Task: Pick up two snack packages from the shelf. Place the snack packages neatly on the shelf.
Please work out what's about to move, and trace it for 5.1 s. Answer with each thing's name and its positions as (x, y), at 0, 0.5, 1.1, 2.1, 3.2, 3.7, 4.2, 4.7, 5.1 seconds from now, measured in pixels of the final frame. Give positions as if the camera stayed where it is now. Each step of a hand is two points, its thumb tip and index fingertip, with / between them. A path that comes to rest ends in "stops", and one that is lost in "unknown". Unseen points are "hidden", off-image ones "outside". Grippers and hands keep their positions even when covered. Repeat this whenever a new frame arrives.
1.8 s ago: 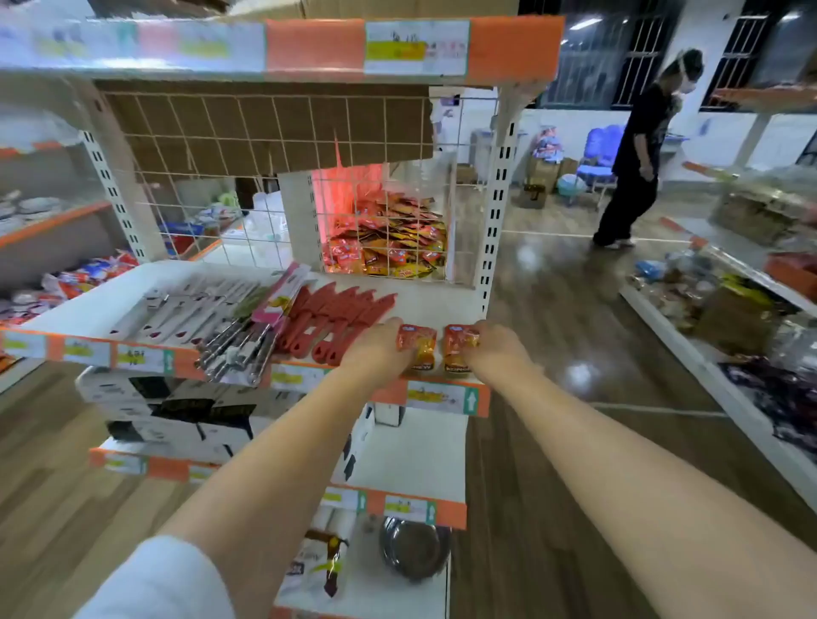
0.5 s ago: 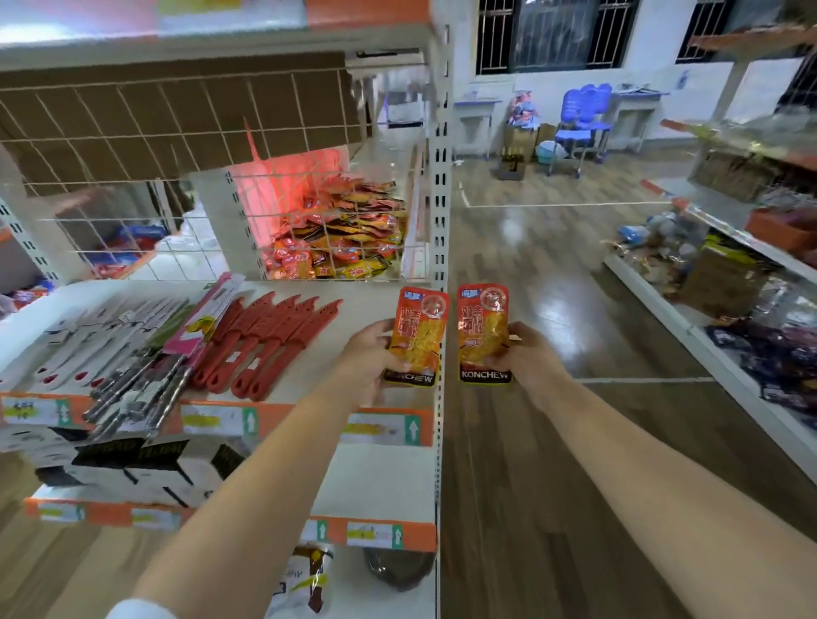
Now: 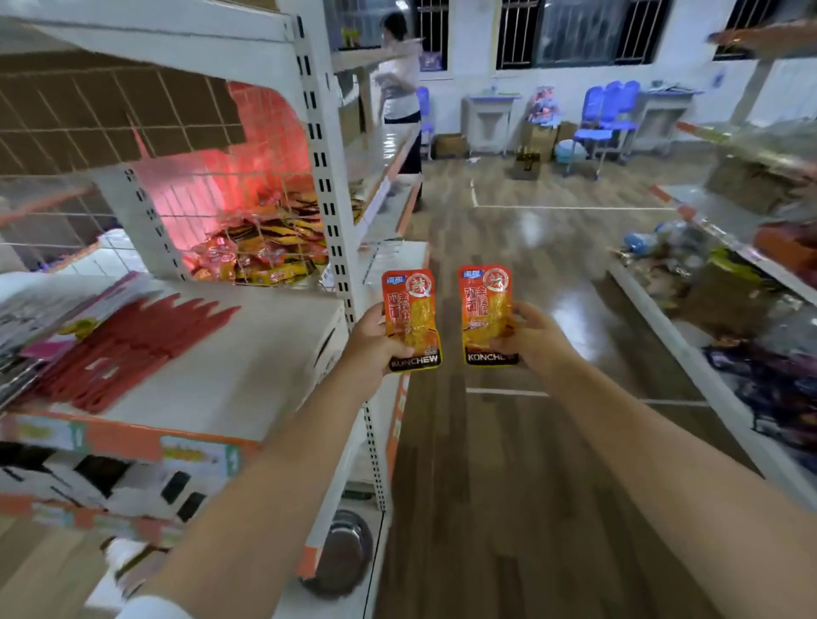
red and yellow snack packet: (411, 319) (448, 261) (404, 219) (416, 151) (424, 125) (410, 117) (402, 118) (397, 117) (394, 119)
red and yellow snack packet: (488, 315) (501, 261) (441, 216) (437, 157) (433, 130) (413, 123) (396, 130) (384, 132) (379, 131)
left hand: (415, 355)/(412, 308) (454, 285)/(443, 251) (412, 239)/(395, 219) (422, 165)/(412, 154) (426, 134)/(420, 127) (412, 127)/(404, 120) (402, 129)/(394, 123) (397, 127)/(389, 122) (394, 129)/(386, 125)
right hand: (491, 352)/(486, 314) (501, 281)/(498, 260) (449, 234)/(440, 215) (439, 164)/(435, 158) (440, 134)/(434, 128) (419, 124)/(415, 120) (403, 128)/(399, 125) (394, 128)/(387, 126) (389, 127)/(382, 126)

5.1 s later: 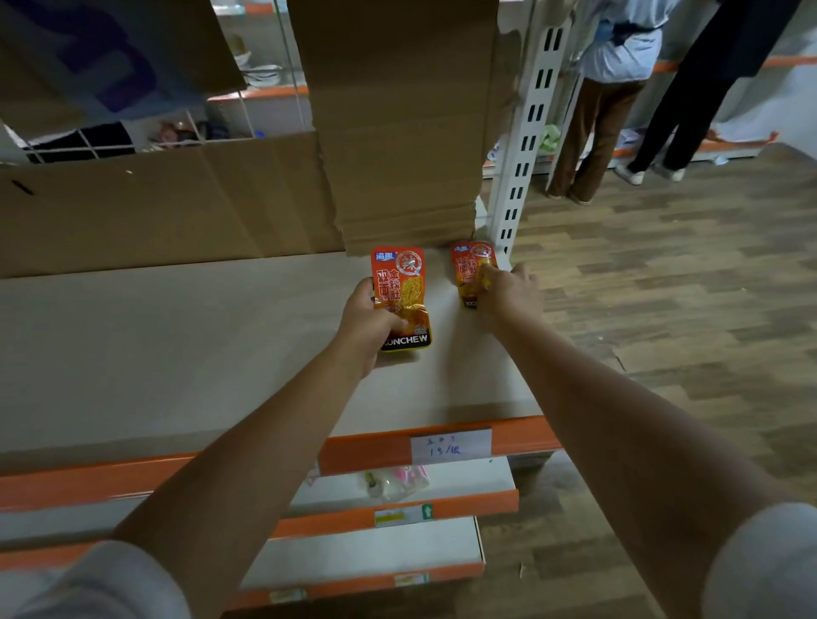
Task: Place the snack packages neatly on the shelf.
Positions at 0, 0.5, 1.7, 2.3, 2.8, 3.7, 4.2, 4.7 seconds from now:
red and yellow snack packet: (401, 297) (417, 297) (485, 304) stops
left hand: (409, 327)/(398, 285) (418, 328)/(412, 283) (423, 325)/(437, 301) (426, 321)/(435, 301) (325, 343)/(331, 321) outside outside outside
right hand: (494, 292)/(484, 264) (476, 293)/(468, 279) (510, 286)/(501, 264) (507, 293)/(498, 276) (390, 336)/(369, 308) outside outside outside

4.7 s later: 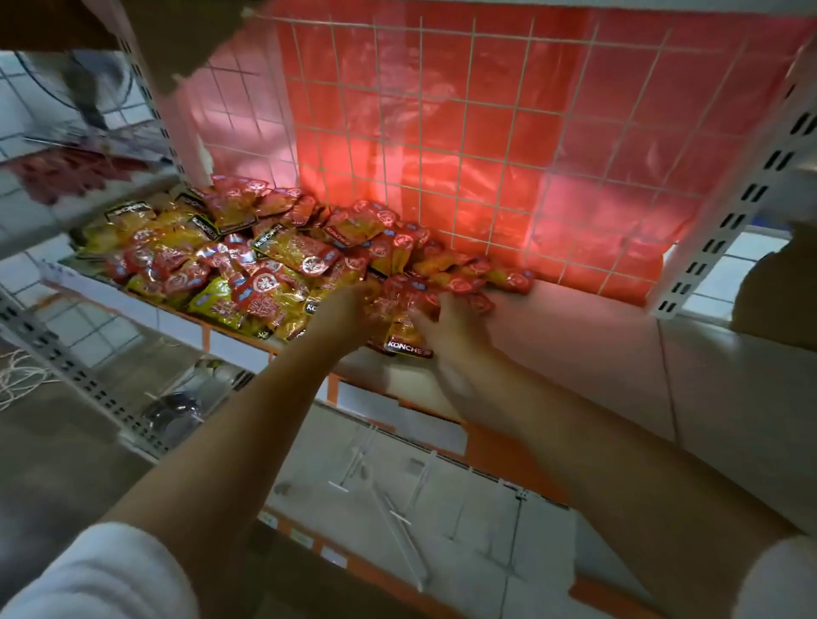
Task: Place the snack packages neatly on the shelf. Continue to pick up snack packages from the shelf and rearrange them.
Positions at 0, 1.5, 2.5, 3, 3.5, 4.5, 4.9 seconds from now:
red and yellow snack packet: hidden (629, 373) outside outside outside outside outside
red and yellow snack packet: (411, 324) (704, 382) outside outside outside outside outside
left hand: (381, 316)/(378, 297) (629, 393)/(616, 356) outside outside outside outside outside
right hand: (407, 309)/(428, 309) (685, 401)/(700, 357) outside outside outside outside outside

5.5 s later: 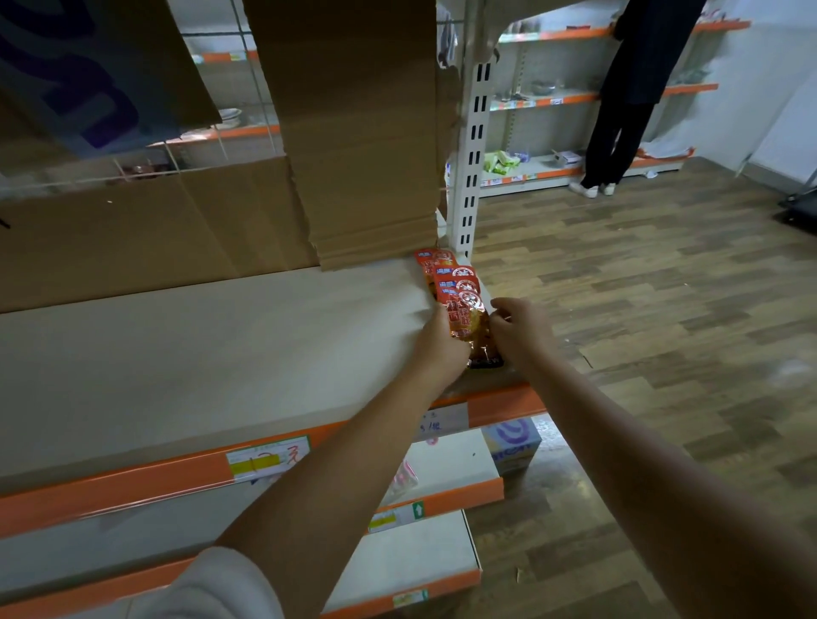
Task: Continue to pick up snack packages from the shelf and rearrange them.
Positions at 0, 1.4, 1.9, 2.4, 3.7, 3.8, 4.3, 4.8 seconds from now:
left hand: (470, 337)/(451, 301) outside outside outside outside outside outside outside
right hand: (492, 312)/(490, 299) (41, 418)/(46, 382) outside outside outside outside outside outside

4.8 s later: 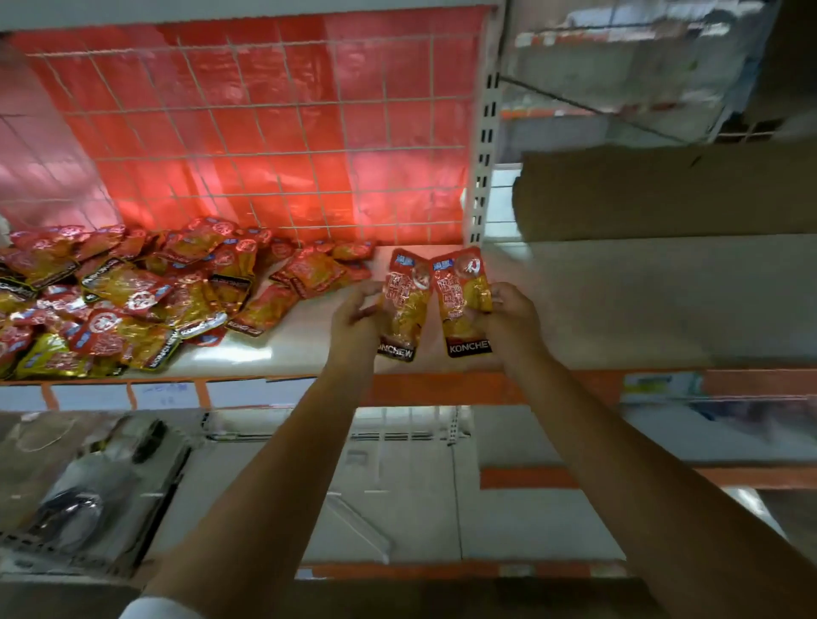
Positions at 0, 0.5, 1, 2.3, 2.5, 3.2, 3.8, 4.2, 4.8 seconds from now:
red and yellow snack packet: (403, 304) (646, 308) (812, 277) outside outside outside outside outside outside
red and yellow snack packet: (463, 301) (772, 328) outside outside outside outside outside outside outside
left hand: (384, 309)/(385, 290) (641, 314)/(646, 297) outside/(815, 265) outside outside outside outside outside outside
right hand: (455, 310)/(464, 294) (740, 334)/(760, 323) outside outside outside outside outside outside outside

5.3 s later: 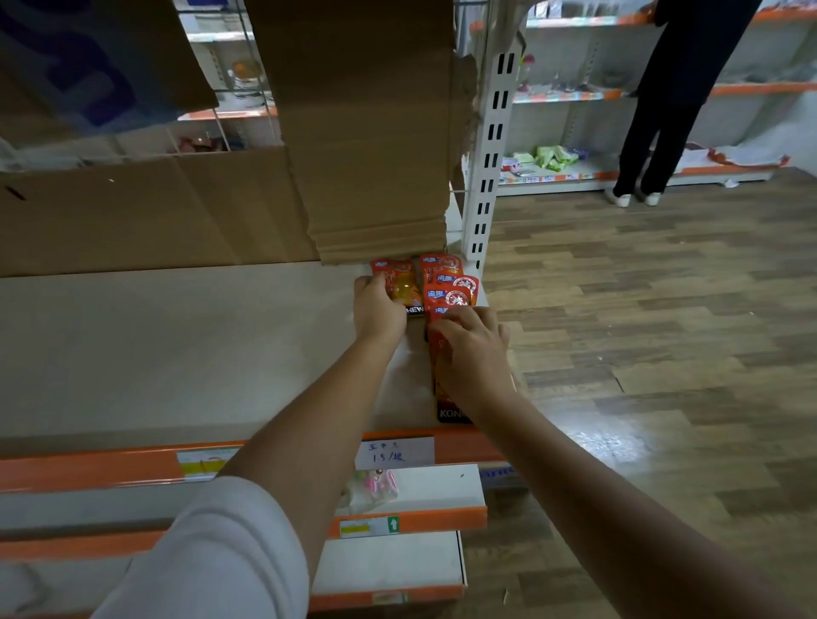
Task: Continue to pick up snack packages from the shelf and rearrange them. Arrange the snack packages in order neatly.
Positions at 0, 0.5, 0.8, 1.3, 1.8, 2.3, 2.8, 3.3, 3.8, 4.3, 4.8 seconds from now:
red and yellow snack packet: (452, 370) (475, 364) (475, 364) hidden hidden hidden hidden hidden hidden hidden hidden
left hand: (395, 298)/(386, 275) (328, 322)/(331, 287) (177, 346)/(180, 307) outside outside outside outside outside outside outside outside
right hand: (434, 339)/(431, 319) (379, 334)/(368, 308) (250, 357)/(241, 315) outside outside outside outside outside outside outside outside

